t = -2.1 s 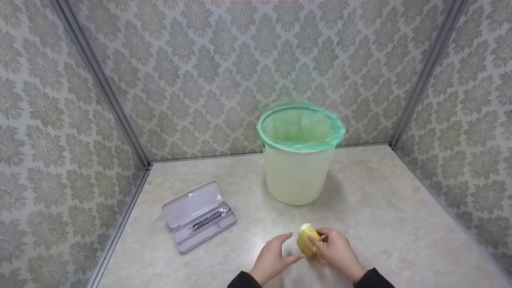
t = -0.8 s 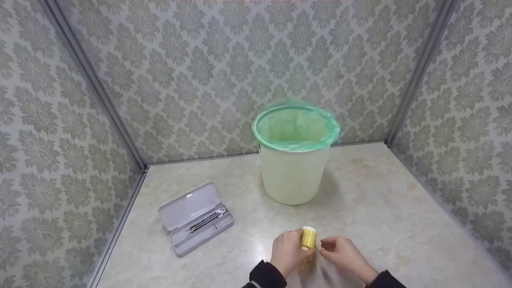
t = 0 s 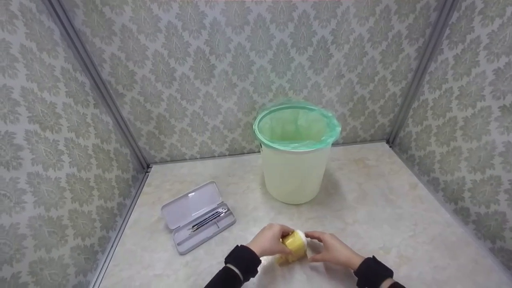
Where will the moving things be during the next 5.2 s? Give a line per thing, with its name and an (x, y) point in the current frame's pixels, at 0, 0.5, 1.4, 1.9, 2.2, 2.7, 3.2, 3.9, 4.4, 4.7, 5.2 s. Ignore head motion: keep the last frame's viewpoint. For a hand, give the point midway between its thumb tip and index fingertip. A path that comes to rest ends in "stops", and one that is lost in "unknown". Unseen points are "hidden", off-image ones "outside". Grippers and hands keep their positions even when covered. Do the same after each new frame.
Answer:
yellow pencil sharpener: (294, 246) (283, 248) stops
left hand: (289, 243) (278, 243) (278, 243) stops
right hand: (301, 245) (287, 249) stops

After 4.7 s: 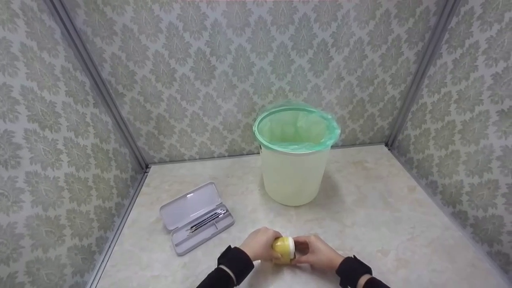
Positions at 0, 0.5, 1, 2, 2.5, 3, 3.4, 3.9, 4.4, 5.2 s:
clear yellow shavings drawer: hidden (295, 254) (295, 254) (302, 253) (307, 253) (320, 234) (329, 208) (336, 164) (335, 129) (325, 127)
right hand: (283, 252) (285, 252) (288, 251) (302, 252) (308, 249) (321, 232) (331, 207) (339, 165) (336, 131) (327, 124)

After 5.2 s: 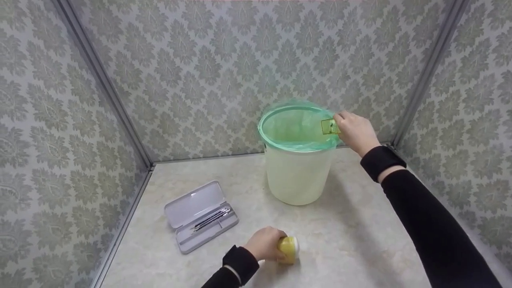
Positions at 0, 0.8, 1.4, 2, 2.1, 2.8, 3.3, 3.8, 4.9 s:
clear yellow shavings drawer: (330, 126) (325, 130) (323, 129) hidden hidden hidden hidden (330, 126) (329, 150)
right hand: (333, 123) (326, 122) (320, 120) (319, 121) (319, 121) (318, 120) (321, 120) (330, 126) (330, 152)

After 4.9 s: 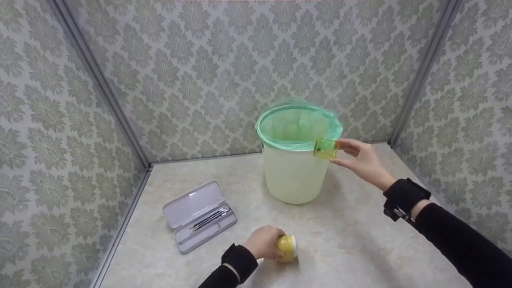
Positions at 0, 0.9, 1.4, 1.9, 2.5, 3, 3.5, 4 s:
clear yellow shavings drawer: (326, 149) (317, 230) (311, 251) (306, 251) (304, 252) (303, 252) (301, 251) (299, 253)
right hand: (328, 151) (319, 228) (312, 247) (306, 250) (303, 249) (303, 249) (299, 248) (293, 248)

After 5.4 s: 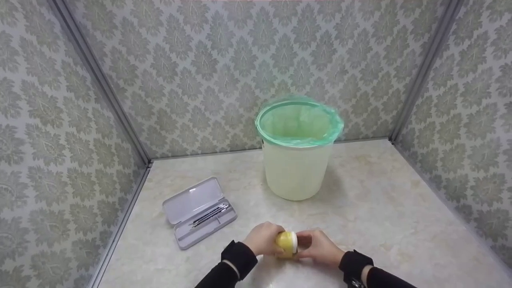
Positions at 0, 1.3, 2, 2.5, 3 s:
yellow pencil sharpener: (286, 244) (287, 244) (289, 242) (288, 242) (300, 229)
left hand: (279, 243) (279, 243) (282, 244) (283, 243) (276, 228)
right hand: (285, 247) (283, 246) (285, 239) (284, 241) (300, 228)

